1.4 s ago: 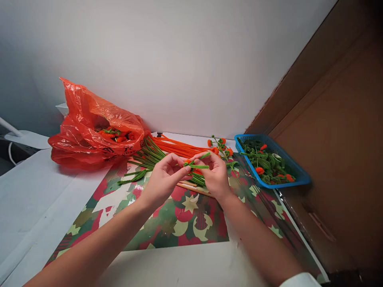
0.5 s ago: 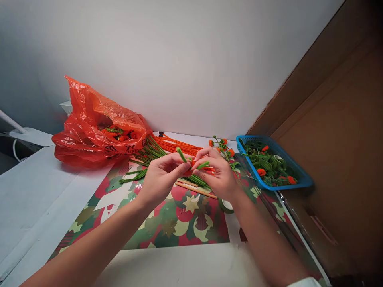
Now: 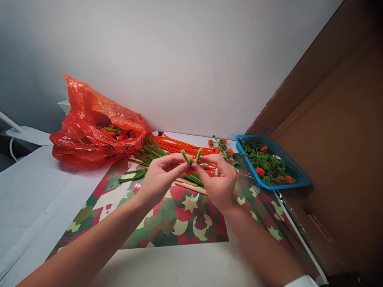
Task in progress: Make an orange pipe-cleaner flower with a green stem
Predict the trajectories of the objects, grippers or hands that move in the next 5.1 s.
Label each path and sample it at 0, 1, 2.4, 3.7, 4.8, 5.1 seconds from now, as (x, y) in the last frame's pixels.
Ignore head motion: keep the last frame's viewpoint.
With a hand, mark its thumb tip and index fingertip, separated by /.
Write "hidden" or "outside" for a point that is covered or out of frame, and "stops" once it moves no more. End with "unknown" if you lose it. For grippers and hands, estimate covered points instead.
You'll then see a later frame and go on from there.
orange pipe-cleaner flower with green stem: (191, 164) (190, 162) (189, 163) (189, 165) (190, 170) (189, 174)
left hand: (193, 165)/(192, 164) (190, 163)/(187, 164) (187, 166)/(186, 170) (193, 168)/(193, 161) (192, 170)/(190, 163) (191, 174)/(194, 171)
right hand: (195, 164)/(196, 160) (199, 165)/(193, 166) (194, 161)/(192, 168) (192, 168)/(189, 158) (194, 169)/(188, 161) (189, 179)/(183, 178)

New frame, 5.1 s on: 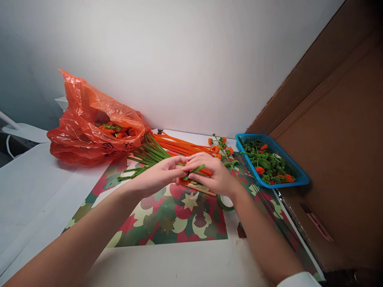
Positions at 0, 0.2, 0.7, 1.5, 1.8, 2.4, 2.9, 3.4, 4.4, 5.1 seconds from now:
orange pipe-cleaner flower with green stem: (189, 172) (189, 173) (187, 170) (188, 168) (188, 171) (188, 167) (191, 163) (186, 166) (186, 175) (185, 166)
left hand: (191, 172)/(194, 169) (191, 173)/(194, 169) (192, 172)/(188, 170) (190, 171)/(189, 169) (191, 172)/(186, 172) (193, 171)/(187, 171) (186, 169)/(188, 171) (192, 172)/(185, 169) (192, 181)/(187, 177) (190, 169)/(181, 168)
right hand: (189, 178)/(183, 176) (190, 174)/(186, 176) (195, 174)/(188, 176) (189, 166)/(190, 166) (192, 177)/(188, 171) (188, 168)/(193, 173) (189, 162)/(192, 168) (190, 168)/(190, 168) (189, 177)/(193, 181) (191, 164)/(190, 165)

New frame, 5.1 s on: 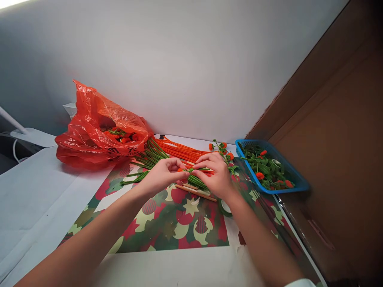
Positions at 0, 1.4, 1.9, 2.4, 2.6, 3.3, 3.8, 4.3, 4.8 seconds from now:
orange pipe-cleaner flower with green stem: (187, 171) (188, 172) (192, 167) (191, 168) (193, 172) (193, 167) (197, 168) (192, 178) (192, 174)
left hand: (192, 174)/(184, 173) (189, 174)/(187, 178) (185, 171)/(184, 174) (194, 173)/(187, 168) (195, 176)/(192, 171) (192, 168)/(187, 169) (193, 175)/(191, 176) (192, 177)/(187, 181) (189, 173)/(187, 180)
right hand: (193, 169)/(193, 170) (191, 171)/(193, 176) (194, 166)/(194, 172) (195, 169)/(198, 178) (195, 172)/(202, 182) (197, 170)/(196, 178) (202, 175)/(200, 182) (193, 174)/(196, 178) (193, 174)/(199, 183)

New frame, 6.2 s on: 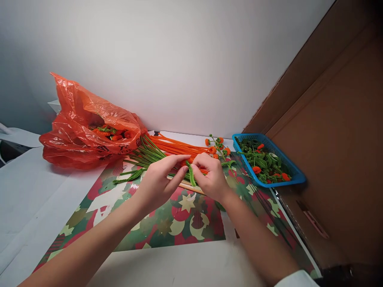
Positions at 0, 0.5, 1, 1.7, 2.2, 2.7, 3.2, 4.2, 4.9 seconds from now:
orange pipe-cleaner flower with green stem: (189, 167) (186, 164) (185, 162) (190, 165) (185, 159) (187, 164) (188, 169) (184, 163) (182, 160)
left hand: (188, 168)/(190, 159) (187, 163)/(192, 168) (190, 166)/(193, 160) (181, 169)/(194, 164) (183, 162)/(185, 155) (188, 168)/(187, 162) (189, 167)/(190, 167) (182, 161)/(180, 163) (181, 162)/(177, 166)
right hand: (193, 164)/(198, 175) (194, 162)/(188, 161) (190, 165)/(192, 169) (187, 169)/(187, 173) (190, 161)/(191, 168) (193, 165)/(192, 171) (191, 167)/(194, 174) (183, 169)/(189, 181) (190, 165)/(192, 177)

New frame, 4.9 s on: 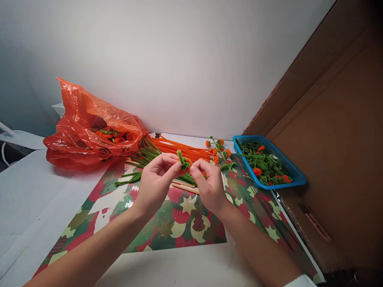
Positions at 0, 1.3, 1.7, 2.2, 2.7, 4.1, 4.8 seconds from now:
orange pipe-cleaner flower with green stem: (183, 162) (181, 205) (181, 203) (183, 201) (184, 202) (183, 200) (184, 199)
left hand: (182, 164)/(178, 168) (184, 199)/(187, 198) (183, 198)/(182, 201) (182, 197)/(182, 198) (183, 204)/(185, 200) (184, 206)/(184, 195) (186, 205)/(187, 192)
right hand: (191, 167)/(193, 179) (186, 202)/(185, 210) (189, 201)/(188, 209) (186, 203)/(187, 209) (188, 199)/(186, 205) (187, 202)/(186, 202) (191, 201)/(186, 202)

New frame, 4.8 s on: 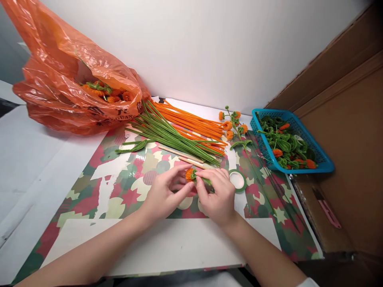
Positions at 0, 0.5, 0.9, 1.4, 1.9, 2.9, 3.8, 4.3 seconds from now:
orange pipe-cleaner flower with green stem: (193, 175) (190, 176) (194, 179) (189, 188) (191, 184) (192, 177) (191, 178) (187, 175)
left hand: (194, 182)/(195, 168) (194, 183)/(193, 174) (194, 192)/(195, 170) (196, 194)/(199, 182) (197, 205)/(196, 163) (187, 184)/(189, 183) (185, 183)/(190, 184) (182, 178)/(183, 181)
right hand: (201, 178)/(195, 179) (198, 177)/(195, 177) (197, 175)/(195, 177) (188, 188)/(189, 185) (192, 181)/(189, 183) (193, 183)/(193, 181) (198, 181)/(191, 181) (203, 170)/(198, 173)

